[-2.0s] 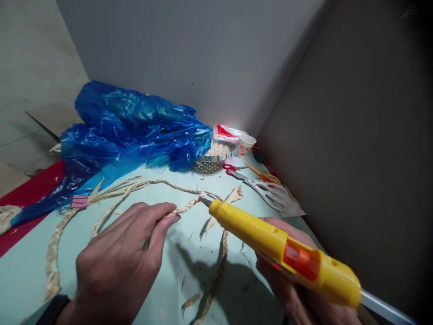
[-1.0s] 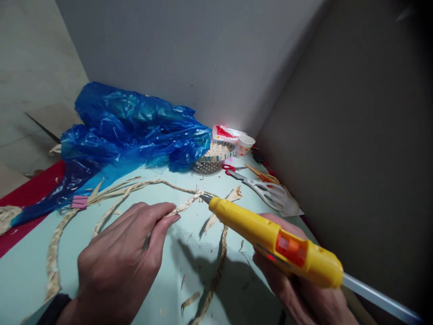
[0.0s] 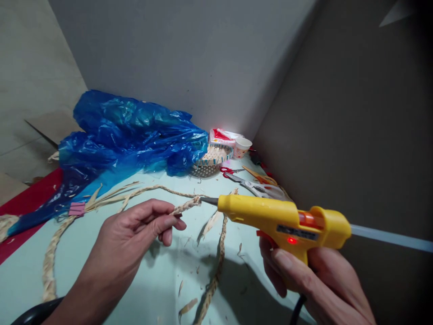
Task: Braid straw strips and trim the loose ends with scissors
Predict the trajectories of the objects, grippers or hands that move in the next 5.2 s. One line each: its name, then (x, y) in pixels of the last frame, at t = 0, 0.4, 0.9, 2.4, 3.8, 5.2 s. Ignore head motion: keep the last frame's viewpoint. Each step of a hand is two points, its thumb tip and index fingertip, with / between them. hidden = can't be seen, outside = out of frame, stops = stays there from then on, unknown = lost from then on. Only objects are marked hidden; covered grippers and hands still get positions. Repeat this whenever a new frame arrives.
yellow hot glue gun: (286, 226) (283, 224) (256, 203) (243, 216) stops
long braided straw rope: (187, 205) (185, 206) (175, 198) (193, 229) (186, 229) (184, 223)
left hand: (180, 212)/(176, 216) (178, 211)/(177, 217) (172, 205)/(168, 207) (164, 226)/(182, 223) (173, 230)/(184, 236) (180, 231)/(186, 216)
right hand: (275, 285)/(273, 274) (272, 274)/(274, 276) (255, 199)/(242, 213) (216, 219)/(213, 241) (195, 240)/(187, 217) (194, 221)/(189, 206)

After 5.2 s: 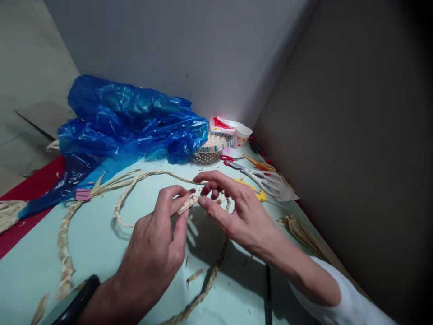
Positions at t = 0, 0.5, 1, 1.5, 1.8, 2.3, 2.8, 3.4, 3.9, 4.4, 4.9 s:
long braided straw rope: (189, 202) (196, 203) (194, 199) (195, 193) (195, 194) (192, 197) (187, 196) (185, 199) (188, 202) (194, 203) (196, 210)
left hand: (185, 210)/(191, 197) (189, 208)/(192, 201) (180, 202)/(191, 202) (182, 203)/(184, 213) (188, 205)/(188, 216) (189, 199)/(195, 191) (192, 198)/(189, 189) (182, 210)/(184, 176) (180, 212)/(187, 182) (192, 203)/(195, 184) (195, 207)/(207, 187)
right hand: (199, 200)/(194, 187) (207, 202)/(207, 202) (206, 200)/(207, 198) (208, 195)/(212, 195) (208, 198)/(212, 204) (198, 214)/(196, 216) (202, 229)/(184, 218) (210, 219)/(196, 204) (204, 206)/(205, 198) (220, 182)/(219, 176) (225, 179)/(218, 186)

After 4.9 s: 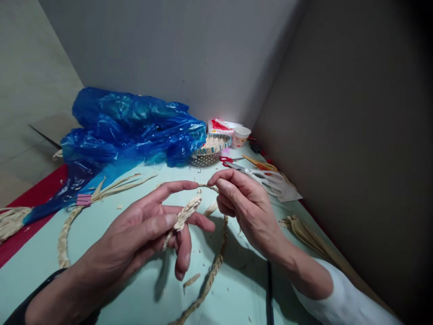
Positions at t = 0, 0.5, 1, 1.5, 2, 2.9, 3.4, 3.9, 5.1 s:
long braided straw rope: (188, 211) (186, 214) (186, 217) (192, 224) (192, 225) (198, 212) (197, 209) (194, 215) (194, 211)
left hand: (186, 207)/(201, 188) (181, 209)/(197, 190) (185, 213)/(199, 191) (194, 212)/(192, 213) (195, 222)/(190, 223) (194, 217)/(198, 218) (195, 211)/(194, 225) (187, 203)/(191, 210) (196, 216)/(192, 201)
right hand: (217, 179)/(212, 187) (215, 184)/(213, 193) (197, 198)/(201, 206) (192, 206)/(203, 215) (192, 213)/(200, 222) (206, 189)/(199, 194) (211, 193)/(202, 191) (199, 201)/(199, 218) (200, 196)/(207, 229)

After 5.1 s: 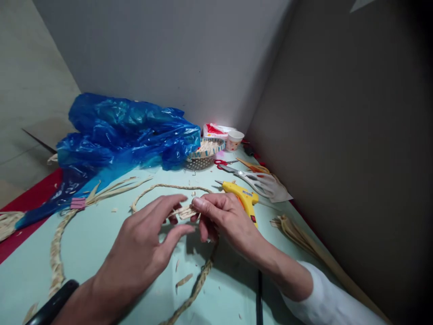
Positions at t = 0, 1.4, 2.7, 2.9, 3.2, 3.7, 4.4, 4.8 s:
long braided straw rope: (186, 212) (186, 209) (192, 186) (183, 184) (159, 173) (140, 151) hidden (168, 103)
left hand: (187, 216)/(185, 202) (180, 216)/(183, 215) (136, 192)/(151, 191) (128, 182)/(136, 181) (33, 125)/(49, 140) (187, 106)/(193, 103) unknown
right hand: (191, 198)/(198, 229) (193, 198)/(188, 202) (209, 178)/(213, 193) (211, 176)/(215, 192) (229, 158)/(229, 175) unknown

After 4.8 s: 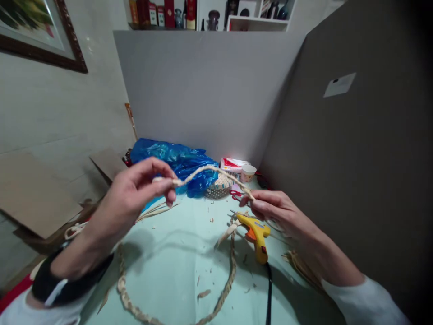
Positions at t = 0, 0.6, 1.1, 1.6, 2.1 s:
long braided straw rope: (206, 168) (206, 227) (207, 235) (204, 232) (205, 236)
left hand: (176, 177)/(176, 179) (203, 225)/(198, 229) (200, 227)/(201, 234) (200, 224)/(199, 230) (204, 231)/(199, 229)
right hand: (252, 201)/(244, 210) (236, 222)/(221, 208) (220, 226)/(222, 238) (220, 230)/(217, 238) (215, 236)/(213, 238)

